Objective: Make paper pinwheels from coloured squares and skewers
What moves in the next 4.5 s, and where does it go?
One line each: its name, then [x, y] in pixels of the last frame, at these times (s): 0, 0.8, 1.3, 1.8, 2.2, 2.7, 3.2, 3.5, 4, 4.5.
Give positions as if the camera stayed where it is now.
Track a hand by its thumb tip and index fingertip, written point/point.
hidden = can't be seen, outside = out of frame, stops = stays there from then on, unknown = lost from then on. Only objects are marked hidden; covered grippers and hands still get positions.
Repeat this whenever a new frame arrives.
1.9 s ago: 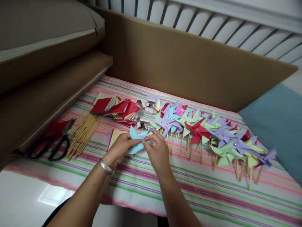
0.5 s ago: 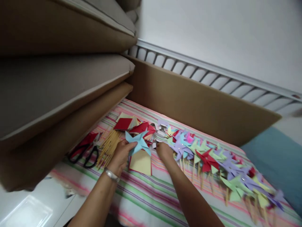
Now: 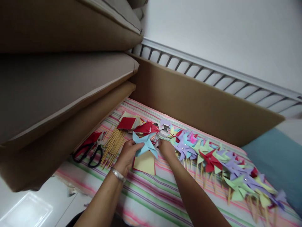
light blue paper pinwheel: [146, 143] [153, 145] [155, 145] [155, 146] [162, 149] [170, 154] [170, 155] [170, 155] [170, 156] [173, 158]
small metal pin: hidden [164, 170] [170, 165] [175, 160] [181, 156] hidden hidden hidden hidden hidden
left hand: [146, 144]/[146, 142] [155, 147]/[152, 145] [158, 148]/[155, 147] [155, 148]/[153, 147] [165, 149]/[161, 147] [175, 155]/[173, 152] [174, 155]/[173, 153] [174, 155]/[173, 153] [175, 156]/[173, 153] [178, 160]/[176, 157]
right hand: [160, 143]/[159, 145] [168, 173]/[163, 169] [161, 168]/[159, 167] [163, 173]/[159, 170] [184, 158]/[182, 158] [175, 159]/[174, 158] [175, 158]/[173, 158] [174, 158]/[173, 159] [174, 159]/[173, 158] [176, 159]/[175, 160]

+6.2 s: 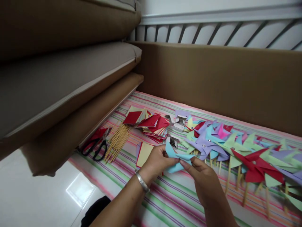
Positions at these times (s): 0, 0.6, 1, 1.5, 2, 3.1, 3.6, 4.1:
light blue paper pinwheel: [177, 160] [185, 161] [182, 161] [190, 171] [185, 170] stops
wooden skewer: hidden hidden hidden [169, 149] [180, 159] stops
right hand: [180, 161]/[178, 156] [191, 160]/[189, 157] [186, 161]/[184, 156] [192, 171]/[191, 166] [189, 168]/[184, 167] [188, 165]/[186, 165] stops

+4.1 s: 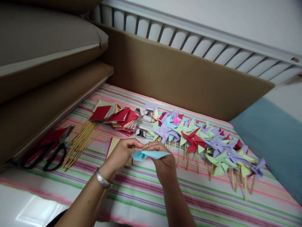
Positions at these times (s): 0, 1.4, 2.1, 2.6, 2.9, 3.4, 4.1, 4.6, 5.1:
light blue paper pinwheel: [149, 154] [146, 151] [126, 128] [133, 125] [130, 125] [134, 122] [132, 123] stops
small metal pin: hidden hidden [126, 128] [133, 125] [130, 125] [134, 122] [132, 123] stops
wooden skewer: [145, 147] hidden [128, 153] [135, 148] [135, 147] [137, 143] [136, 145] [137, 142] [137, 145]
left hand: [144, 149]/[145, 147] [146, 150]/[146, 148] [129, 135]/[127, 131] [116, 129]/[119, 121] [116, 129]/[120, 126] [125, 134]/[128, 132] [115, 131]/[119, 123] [125, 135]/[128, 133] [127, 136]/[128, 128]
right hand: [149, 151]/[147, 151] [148, 149]/[149, 146] [126, 159]/[126, 163] [136, 154]/[136, 157] stops

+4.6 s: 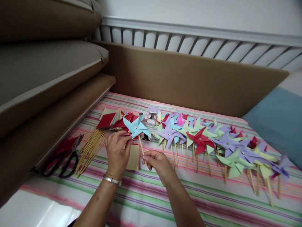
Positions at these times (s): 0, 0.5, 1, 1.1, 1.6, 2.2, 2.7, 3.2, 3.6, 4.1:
light blue paper pinwheel: [136, 127] [135, 128] [135, 128] [137, 128] [142, 126] [178, 130] outside outside [297, 177] [287, 172]
small metal pin: [136, 127] [135, 128] [135, 128] [137, 128] [142, 126] [179, 130] outside outside [297, 177] [287, 172]
wooden skewer: [141, 146] [141, 149] [142, 148] [142, 146] [145, 147] [175, 153] outside [286, 201] [281, 195] [274, 191]
left hand: [129, 140]/[132, 137] [131, 140]/[132, 133] [123, 136]/[126, 134] [125, 137]/[128, 135] [138, 145]/[141, 140] [151, 174]/[152, 168] [147, 190]/[148, 181] [143, 184]/[143, 174] [144, 187]/[145, 176] [145, 188]/[145, 176]
right hand: [143, 156]/[143, 158] [142, 156]/[143, 159] [143, 155]/[144, 158] [144, 155]/[144, 157] [144, 155]/[144, 157] [169, 157]/[166, 157] outside/[264, 226] [266, 198]/[260, 196] [264, 196]/[258, 194] [257, 193]/[256, 192]

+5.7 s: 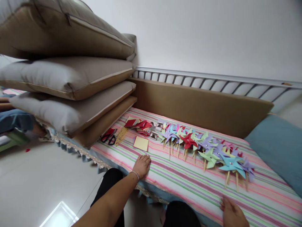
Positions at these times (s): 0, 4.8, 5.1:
red paper square: [130, 123] hidden [91, 179]
dark-handled scissors: [109, 137] [104, 132] [114, 142]
right hand: [223, 198]/[222, 201] [106, 133]/[116, 130] unknown

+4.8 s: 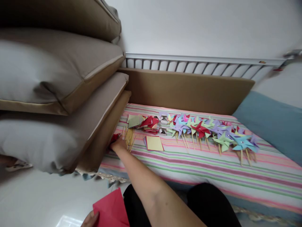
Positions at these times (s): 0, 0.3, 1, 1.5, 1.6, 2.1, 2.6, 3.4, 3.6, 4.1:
red paper square: hidden [116, 221] outside outside outside outside outside outside outside outside
dark-handled scissors: [111, 145] [132, 156] outside outside outside hidden hidden hidden hidden hidden

